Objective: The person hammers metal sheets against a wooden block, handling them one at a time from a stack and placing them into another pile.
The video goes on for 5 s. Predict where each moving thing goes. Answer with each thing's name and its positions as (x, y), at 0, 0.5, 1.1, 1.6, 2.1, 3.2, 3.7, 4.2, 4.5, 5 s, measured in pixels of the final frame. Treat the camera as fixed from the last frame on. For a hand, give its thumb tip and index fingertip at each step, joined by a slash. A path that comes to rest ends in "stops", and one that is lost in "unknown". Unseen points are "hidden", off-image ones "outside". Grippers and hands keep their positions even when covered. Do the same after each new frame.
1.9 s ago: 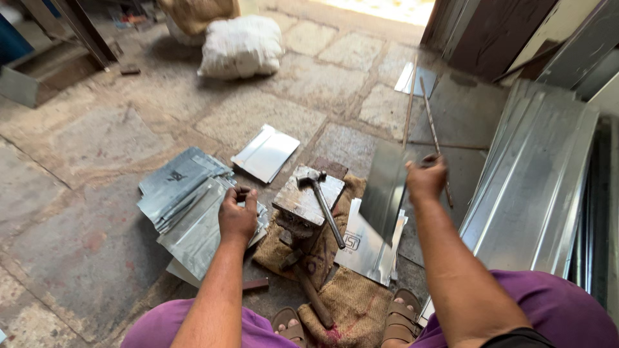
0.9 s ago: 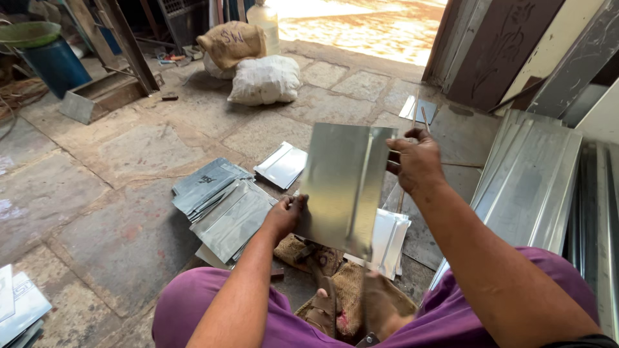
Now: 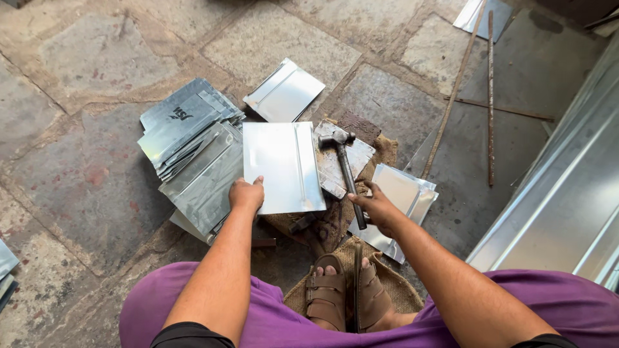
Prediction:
ribbed shiny metal sheet: (282, 167) (293, 162) (295, 155) (297, 156) (296, 157) (302, 163) (305, 163) (308, 168) (307, 169) (304, 173)
ball-peen hammer: (346, 171) (356, 151) (348, 194) (501, 221) (436, 133) (349, 185) (380, 163) (504, 191) (377, 164) (362, 173)
left hand: (262, 175)/(247, 184) (280, 169)/(264, 171) (284, 163)/(255, 162) (284, 163)/(260, 163) (284, 165)/(261, 168) (288, 169)/(264, 166) (289, 170)/(266, 165) (293, 172)/(271, 170) (293, 172)/(270, 166) (289, 181)/(266, 172)
right hand: (350, 197)/(365, 184) (369, 198)/(370, 199) (385, 231)/(387, 217) (442, 210)/(449, 209) (433, 179)/(442, 174) (366, 203)/(368, 211) (379, 187)/(376, 185) (460, 216)/(444, 194) (383, 185)/(382, 192) (374, 192)/(375, 195)

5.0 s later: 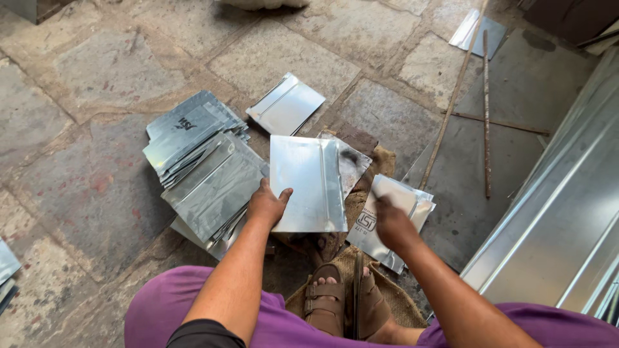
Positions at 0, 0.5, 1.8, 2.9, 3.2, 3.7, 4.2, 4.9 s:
ribbed shiny metal sheet: (307, 184) (308, 188) (307, 197) (304, 195) stops
ball-peen hammer: (363, 179) (541, 191) (476, 132) (366, 143) (391, 133) (410, 106) (377, 120) (385, 104)
left hand: (292, 191)/(269, 183) (294, 196)/(270, 180) (288, 205)/(269, 196) (288, 208)/(265, 184) (290, 208)/(267, 183) (293, 206)/(267, 182) stops
right hand: (375, 200)/(376, 203) (445, 189)/(436, 173) (440, 172)/(429, 157) (375, 171)/(371, 175) (390, 165)/(386, 157) (402, 155)/(401, 140) (389, 156)/(382, 164) (392, 154)/(388, 147)

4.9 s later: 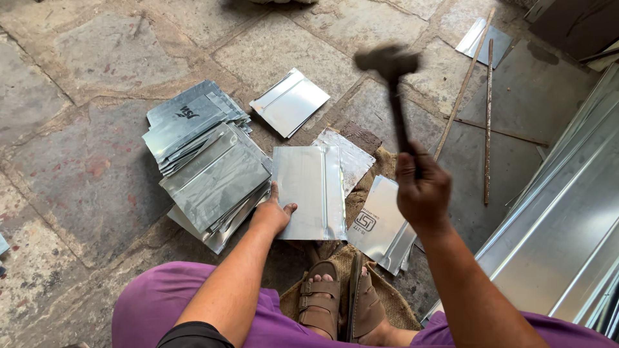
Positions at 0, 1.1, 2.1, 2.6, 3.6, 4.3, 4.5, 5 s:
ball-peen hammer: (398, 108) (375, 140) (392, 145) (470, 117) (367, 160) (381, 160) (440, 116) (390, 136)
right hand: (402, 160)/(398, 153) (387, 172)/(388, 170) (390, 178)/(388, 168) (438, 172)/(441, 154) (380, 188)/(383, 188) (387, 188)/(389, 183) (427, 171)/(435, 153) (398, 172)/(401, 165)

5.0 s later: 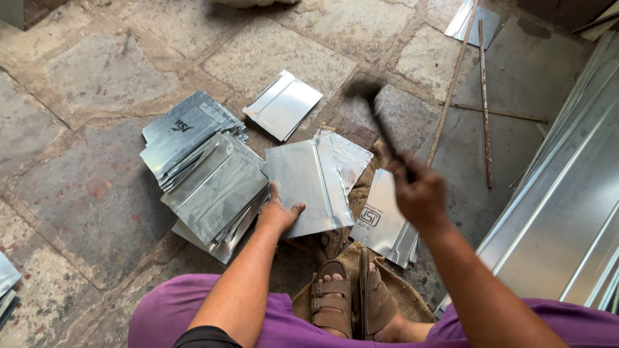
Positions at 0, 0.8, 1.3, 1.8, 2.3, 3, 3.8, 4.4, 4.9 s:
ball-peen hammer: (383, 130) (448, 97) (368, 145) (360, 177) (380, 170) (368, 170) (363, 174) (363, 182) (389, 169)
right hand: (395, 166)/(397, 158) (427, 161)/(430, 142) (383, 177)/(383, 166) (374, 202)/(378, 195) (381, 196)/(385, 180) (375, 199)/(376, 186) (376, 202)/(376, 191) (376, 212)/(377, 201) (384, 194)/(389, 171)

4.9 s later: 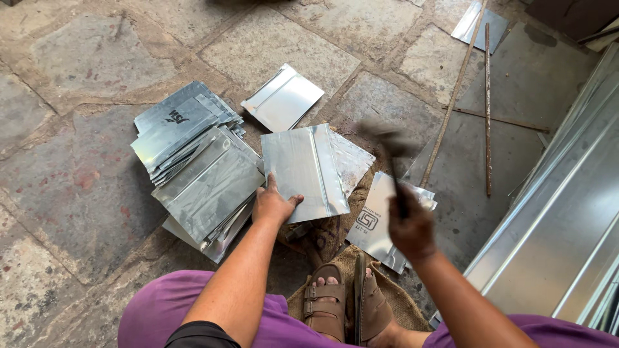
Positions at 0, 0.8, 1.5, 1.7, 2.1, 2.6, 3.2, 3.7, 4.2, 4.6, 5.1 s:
ribbed shiny metal sheet: (304, 174) (303, 173) (304, 172) (303, 171) (304, 169) (301, 169) (303, 168) (299, 165) stops
ball-peen hammer: (395, 172) (368, 178) (373, 162) (427, 130) (370, 169) (362, 193) (374, 185) (427, 142) (396, 137) (357, 186) (377, 186)
right hand: (388, 198)/(394, 174) (377, 209)/(381, 196) (383, 200)/(386, 186) (411, 186)/(418, 166) (382, 202)/(384, 187) (373, 220)/(376, 204) (381, 215)/(382, 199) (415, 195)/(422, 174) (404, 187)/(409, 169) (374, 217)/(377, 206) (379, 215)/(385, 199)

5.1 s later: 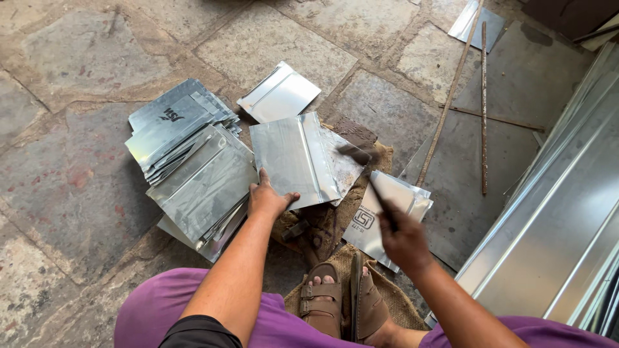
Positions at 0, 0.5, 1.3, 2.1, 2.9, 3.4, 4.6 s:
ribbed shiny metal sheet: (294, 161) (295, 162) (294, 161) (292, 160) (292, 168) (315, 132) (304, 166)
ball-peen hammer: (373, 184) (428, 146) (369, 194) (370, 188) (373, 198) (440, 156) (394, 154)
left hand: (300, 195)/(257, 169) (300, 195)/(258, 168) (300, 193)/(257, 169) (298, 194)/(256, 165) (281, 177)/(269, 180) (287, 152)/(287, 152) (284, 185)/(268, 181)
right hand: (376, 212)/(381, 196) (414, 195)/(422, 177) (380, 220)/(383, 209) (386, 218)/(386, 210) (386, 224)/(391, 223) (435, 190)/(429, 199) (397, 182)/(407, 160)

